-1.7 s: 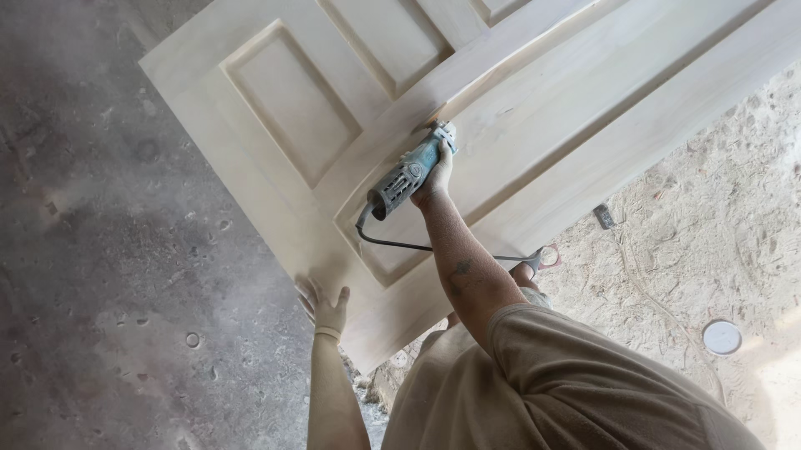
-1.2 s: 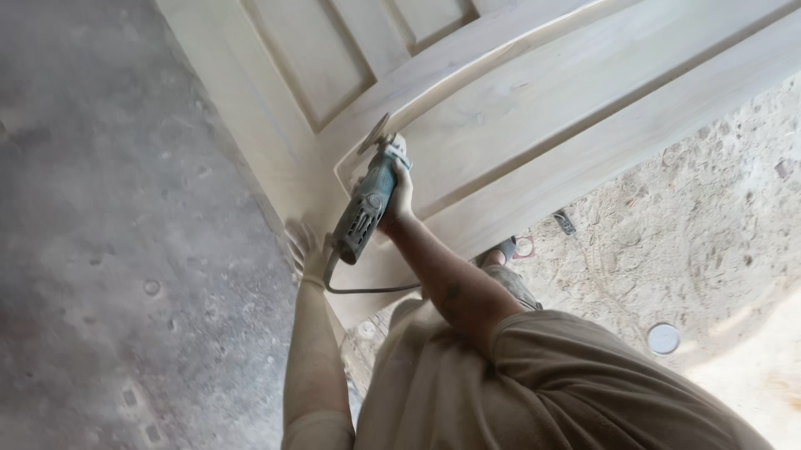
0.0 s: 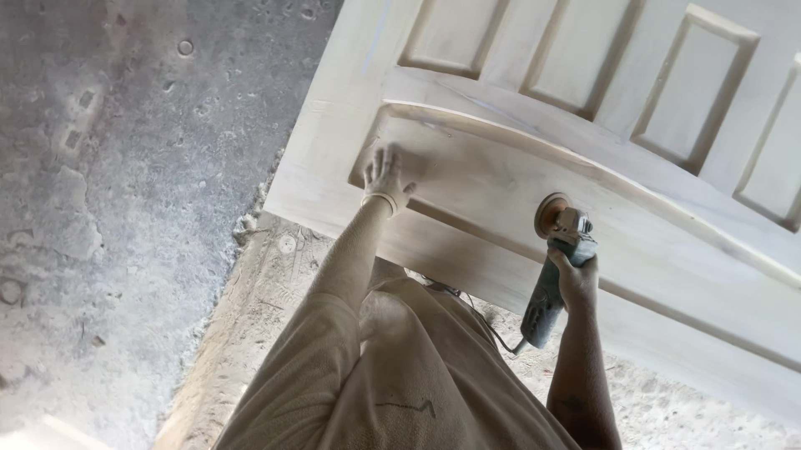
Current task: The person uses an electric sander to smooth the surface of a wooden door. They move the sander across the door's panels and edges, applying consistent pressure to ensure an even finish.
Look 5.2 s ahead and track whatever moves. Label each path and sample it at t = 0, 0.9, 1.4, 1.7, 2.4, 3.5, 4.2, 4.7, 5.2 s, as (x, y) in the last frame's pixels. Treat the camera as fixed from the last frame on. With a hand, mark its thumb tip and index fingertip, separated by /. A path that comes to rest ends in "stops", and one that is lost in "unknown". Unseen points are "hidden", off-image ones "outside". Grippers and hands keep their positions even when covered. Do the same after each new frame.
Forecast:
teal corded electric disc sander: (558, 266) (378, 192) (369, 189) (369, 189) (370, 197) (371, 185) (379, 199) (386, 200) (384, 193)
left hand: (416, 183)/(397, 145) (391, 231)/(386, 190) (379, 231)/(388, 200) (382, 231)/(385, 194) (383, 219)/(392, 208) (382, 226)/(383, 192) (401, 235)/(414, 220) (391, 198)/(415, 216) (401, 231)/(412, 218)
right hand: (553, 247)/(569, 239) (351, 169)/(391, 174) (340, 166)/(374, 171) (339, 166)/(373, 171) (339, 176)/(376, 180) (344, 165)/(378, 170) (347, 177)/(382, 179) (356, 180)/(392, 182) (354, 173)/(389, 178)

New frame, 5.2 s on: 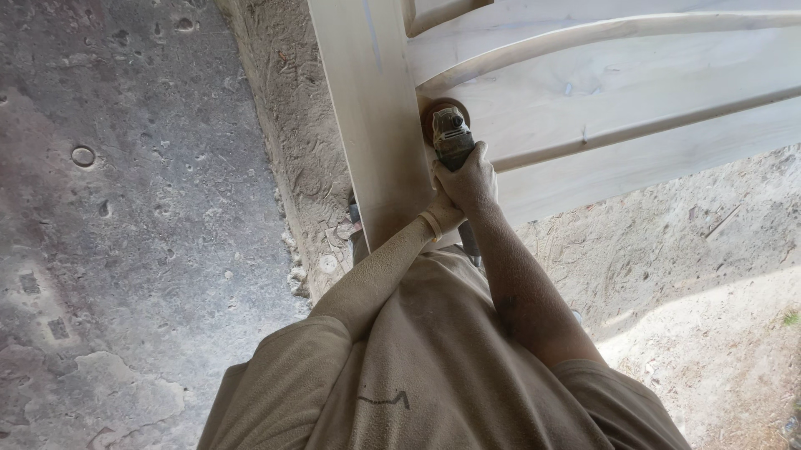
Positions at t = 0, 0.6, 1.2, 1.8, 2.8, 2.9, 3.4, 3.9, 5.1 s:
teal corded electric disc sander: (458, 169) (492, 171) (489, 148) (453, 150) (443, 149) (442, 147) (442, 157) (435, 158) (442, 154)
left hand: (483, 198)/(480, 178) (473, 218)/(469, 179) (379, 151)/(332, 124) (456, 200)/(449, 182) (463, 190)/(445, 154) (465, 191)/(445, 151) (468, 194)/(459, 163) (442, 166)/(456, 160) (373, 156)/(352, 125)
right hand: (436, 165)/(471, 154) (472, 166)/(506, 156) (472, 141)/(508, 133) (432, 144)/(466, 133) (421, 144)/(456, 132) (421, 145)/(457, 132) (418, 157)/(454, 141) (416, 165)/(448, 143) (425, 157)/(457, 139)

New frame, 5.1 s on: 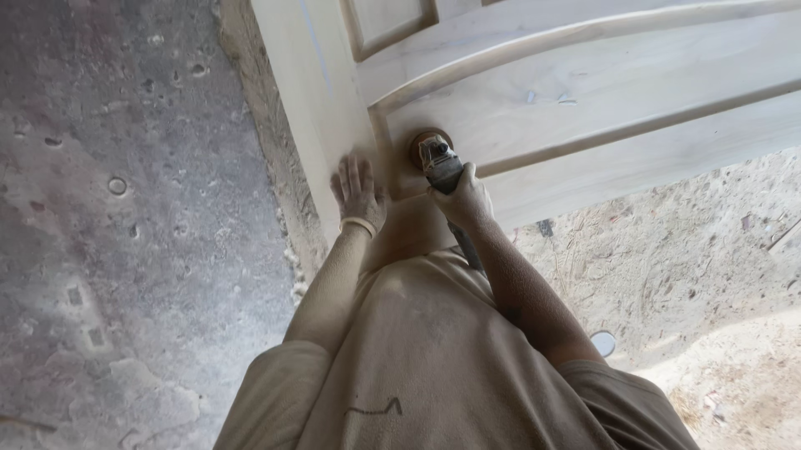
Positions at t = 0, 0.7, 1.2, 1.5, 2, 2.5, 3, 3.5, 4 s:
teal corded electric disc sander: (448, 188) (437, 187) (432, 193) (436, 192) (430, 183) (435, 178) (454, 174) (497, 173) (633, 177)
left hand: (384, 188)/(365, 159) (392, 171)/(375, 150) (393, 173)/(373, 151) (394, 172)/(373, 150) (394, 172)/(371, 149) (395, 173)/(374, 151) (411, 185)/(393, 158) (414, 192)/(381, 157) (419, 199)/(372, 149)
right hand: (432, 190)/(462, 173) (422, 202)/(450, 181) (416, 207)/(443, 185) (420, 203)/(447, 181) (418, 197)/(444, 176) (421, 189)/(449, 168) (436, 174)/(467, 162) (479, 170)/(513, 158) (620, 152)/(661, 161)

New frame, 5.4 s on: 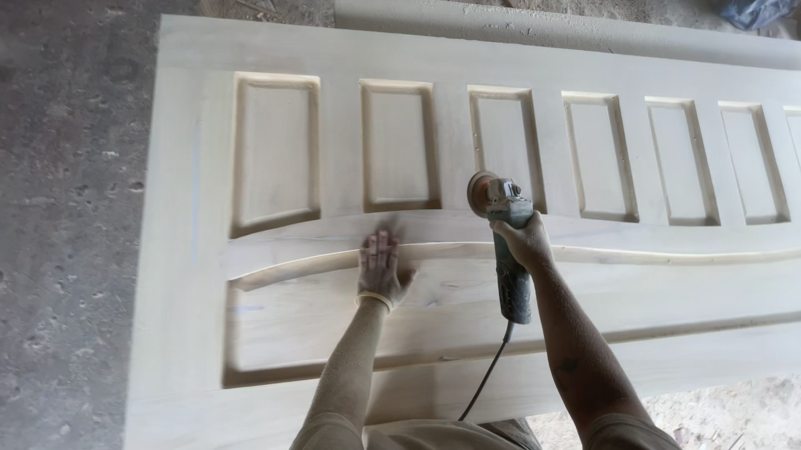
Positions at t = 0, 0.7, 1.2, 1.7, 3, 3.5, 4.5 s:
teal corded electric disc sander: (509, 241) (522, 95) (443, 38) (340, 27) outside outside outside
left hand: (414, 271)/(393, 236) (316, 189)/(272, 182) (322, 193)/(280, 186) (327, 196)/(289, 173) (256, 182)/(225, 162) (228, 191)/(194, 170) (327, 150)/(284, 131)
right hand: (494, 224)/(512, 212) (502, 75)/(526, 67) (419, 23)/(460, 6) (314, 13)/outside outside outside outside

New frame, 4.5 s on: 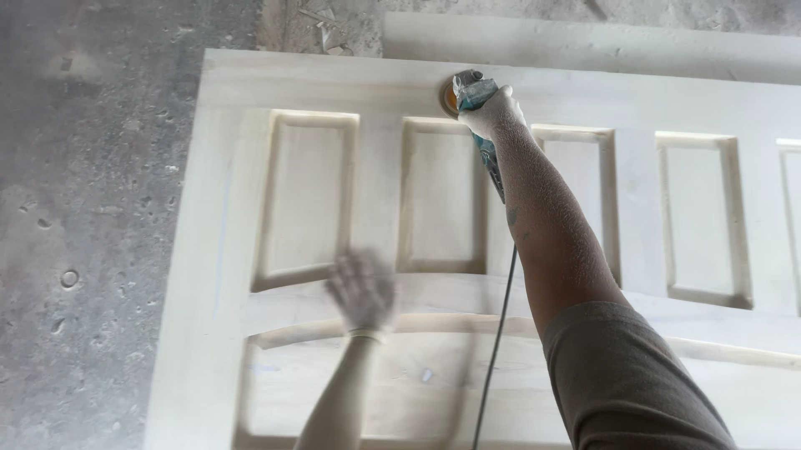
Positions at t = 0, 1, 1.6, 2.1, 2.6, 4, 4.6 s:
teal corded electric disc sander: (479, 125) (616, 132) (581, 129) (422, 101) (556, 119) (659, 167) (665, 146)
left hand: (395, 281)/(355, 256) (425, 227)/(379, 196) (422, 223)/(375, 194) (431, 221)/(380, 192) (424, 214)/(373, 193) (561, 250)/(520, 213) (566, 244)/(519, 208)
right hand: (462, 121)/(504, 99) (599, 120)/(646, 108) (568, 113)/(610, 104) (412, 97)/(448, 75) (538, 109)/(577, 97) (647, 150)/(658, 134) (647, 141)/(688, 129)

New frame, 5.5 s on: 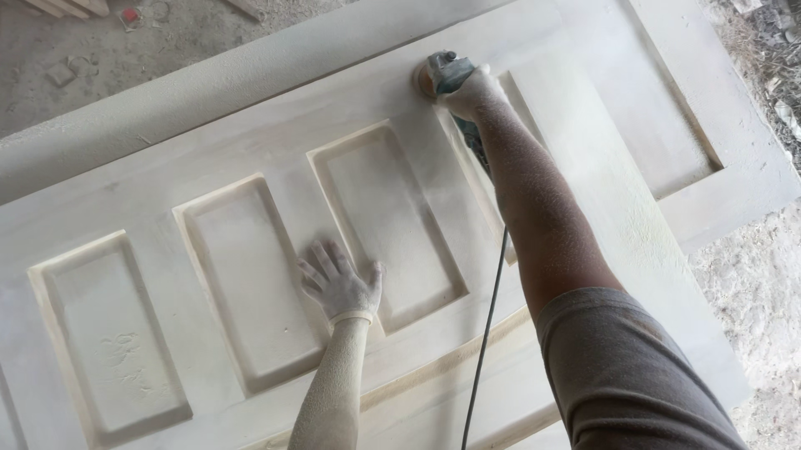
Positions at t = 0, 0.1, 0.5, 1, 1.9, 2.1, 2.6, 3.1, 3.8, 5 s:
teal corded electric disc sander: (462, 106) (486, 102) (530, 92) (540, 67) (372, 125) (453, 90) (549, 62) (561, 66) (420, 147) (80, 207)
left hand: (378, 265)/(331, 243) (378, 265)/(332, 242) (378, 265)/(336, 242) (385, 262)/(343, 242) (385, 265)/(349, 242) (384, 268)/(347, 246) (387, 272)/(349, 251) (387, 263)/(349, 243) (407, 279)/(363, 250) (227, 327)/(165, 303)
right hand: (439, 104)/(479, 78) (461, 97)/(496, 75) (514, 82)/(541, 73) (523, 55)/(557, 46) (373, 137)/(386, 110) (435, 94)/(457, 77) (533, 51)/(555, 40) (543, 62)/(570, 47) (398, 150)/(435, 122) (61, 223)/(84, 172)

